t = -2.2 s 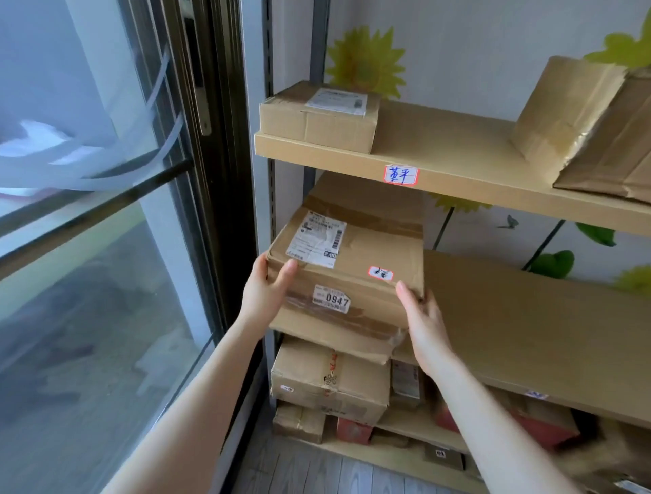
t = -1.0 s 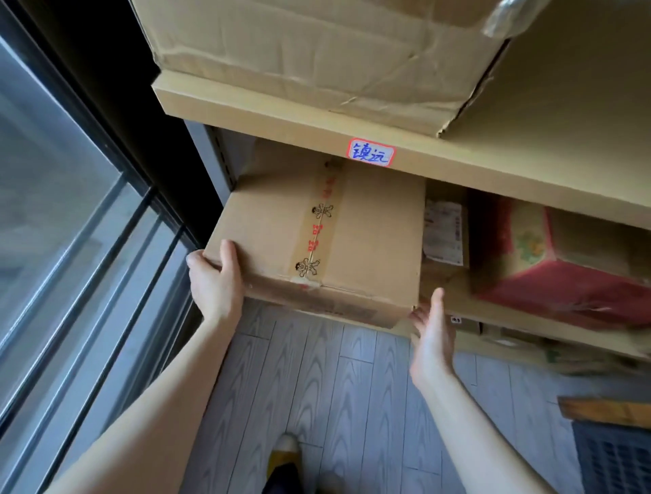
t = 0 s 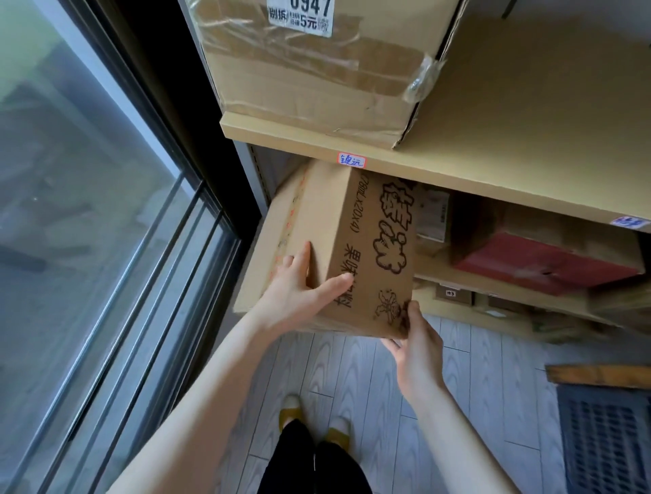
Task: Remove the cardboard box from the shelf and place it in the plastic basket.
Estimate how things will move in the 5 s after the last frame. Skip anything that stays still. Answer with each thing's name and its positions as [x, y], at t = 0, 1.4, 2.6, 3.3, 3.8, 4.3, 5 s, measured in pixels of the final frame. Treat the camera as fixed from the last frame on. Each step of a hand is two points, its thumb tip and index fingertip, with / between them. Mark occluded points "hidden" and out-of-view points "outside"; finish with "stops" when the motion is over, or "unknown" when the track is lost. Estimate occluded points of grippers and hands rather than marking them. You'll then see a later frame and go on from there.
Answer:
wide cardboard box with black characters and cartoon print: [331, 250] [284, 279] [285, 284] [395, 394] outside outside outside
left hand: [354, 273]/[311, 237] [209, 334]/[222, 321] [203, 267]/[203, 255] [327, 353]/[337, 370] outside outside outside
right hand: [407, 304]/[389, 304] [328, 367]/[324, 364] [359, 326]/[353, 344] [514, 436]/[506, 471] outside outside outside

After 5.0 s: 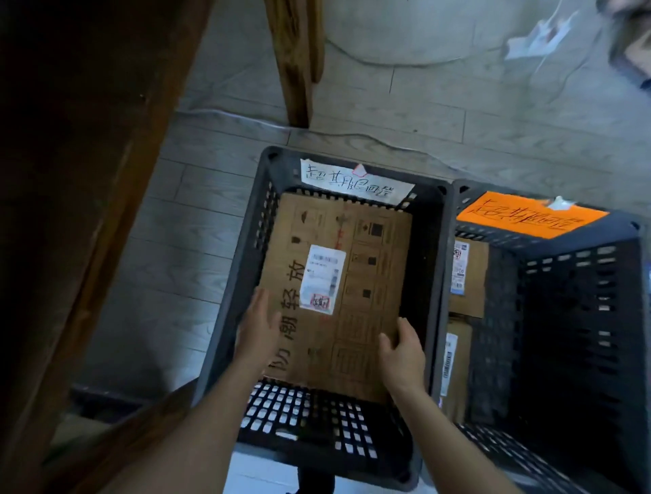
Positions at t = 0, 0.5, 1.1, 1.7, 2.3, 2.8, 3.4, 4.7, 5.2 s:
wide cardboard box with black characters and cartoon print: [334, 293] [322, 303] stops
left hand: [276, 311]/[264, 284] outside/[173, 479] unknown
right hand: [383, 331]/[401, 314] outside/[361, 456] unknown

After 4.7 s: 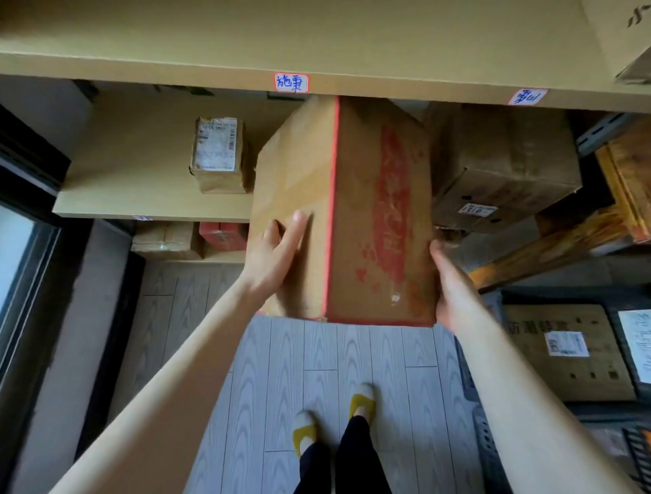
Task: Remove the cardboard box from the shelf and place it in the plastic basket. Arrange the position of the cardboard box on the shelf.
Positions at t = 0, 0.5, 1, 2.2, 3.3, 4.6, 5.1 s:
red-sided cardboard fruit box: [344, 212] [336, 202] [287, 209] [617, 394] [605, 351] stops
cardboard box with purple print and holes: [500, 165] [500, 165] [500, 165] [500, 165] [500, 165] [417, 183] [443, 174]
left hand: [306, 214]/[297, 223] [275, 198]/[287, 205] [201, 208]/[206, 201] [605, 336]/[581, 332] [596, 316]/[582, 312] [525, 159]/[494, 138] [445, 170]/[414, 167]
right hand: [427, 238]/[409, 252] [410, 236]/[399, 222] [370, 251]/[358, 271] outside [639, 347]/[632, 353] [492, 209]/[475, 209] [518, 175]/[504, 187]

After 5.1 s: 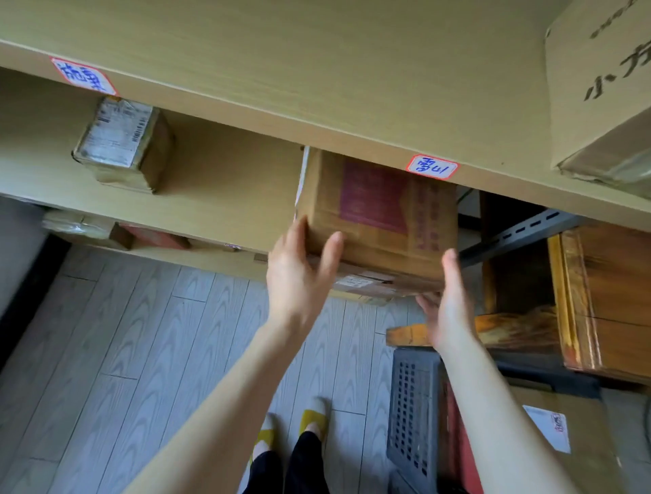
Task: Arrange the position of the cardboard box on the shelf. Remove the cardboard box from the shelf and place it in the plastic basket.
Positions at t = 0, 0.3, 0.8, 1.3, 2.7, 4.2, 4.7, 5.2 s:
cardboard box with purple print and holes: [376, 222] [396, 228] [427, 238] [446, 213] [398, 213] stops
cardboard box with green print numbered 9817: [381, 291] [381, 291] [381, 291] [381, 291] [364, 276] stops
narrow cardboard box with blue-marked label: hidden hidden hidden hidden [309, 258] [295, 260] [288, 266] [299, 270]

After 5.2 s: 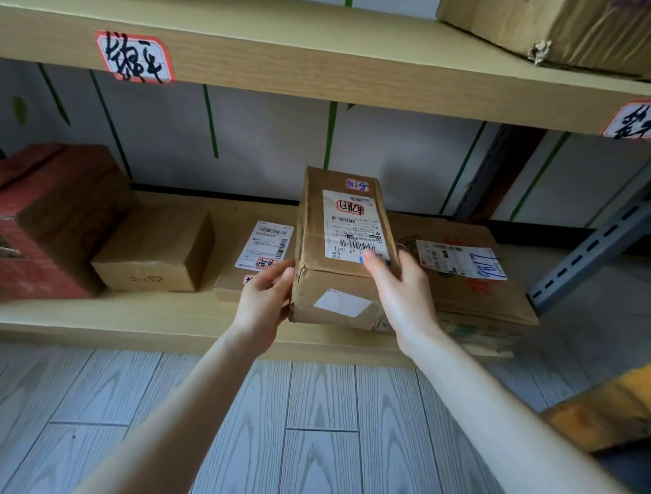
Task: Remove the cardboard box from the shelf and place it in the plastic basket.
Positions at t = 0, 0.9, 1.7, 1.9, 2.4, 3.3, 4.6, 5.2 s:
flat cardboard box with white label: [259, 255] [259, 255] [259, 255] [259, 255] [259, 255] [259, 255] [270, 258] [276, 249]

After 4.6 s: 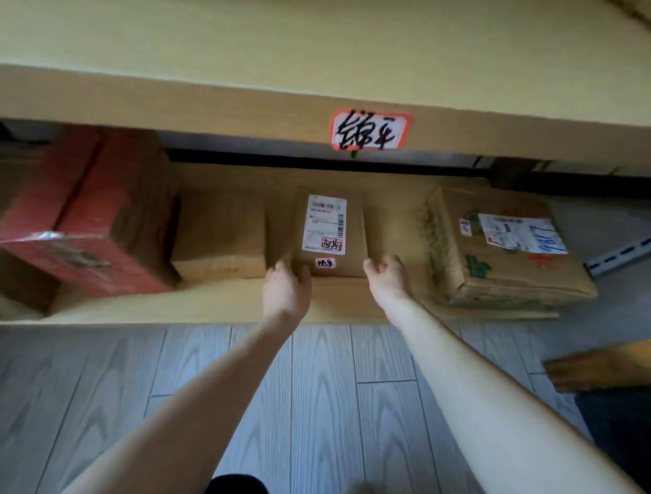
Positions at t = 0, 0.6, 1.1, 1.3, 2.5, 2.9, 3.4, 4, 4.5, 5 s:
flat cardboard box with white label: [328, 234] [338, 228] outside hidden outside outside outside hidden hidden hidden
small plain cardboard box: [221, 234] [221, 234] [221, 234] [221, 234] [221, 234] [221, 234] [221, 234] [221, 234] [221, 234] [233, 230]
left hand: [300, 264]/[287, 266] [297, 275]/[293, 270] outside unknown
right hand: [366, 258]/[380, 259] [370, 289]/[379, 274] outside unknown

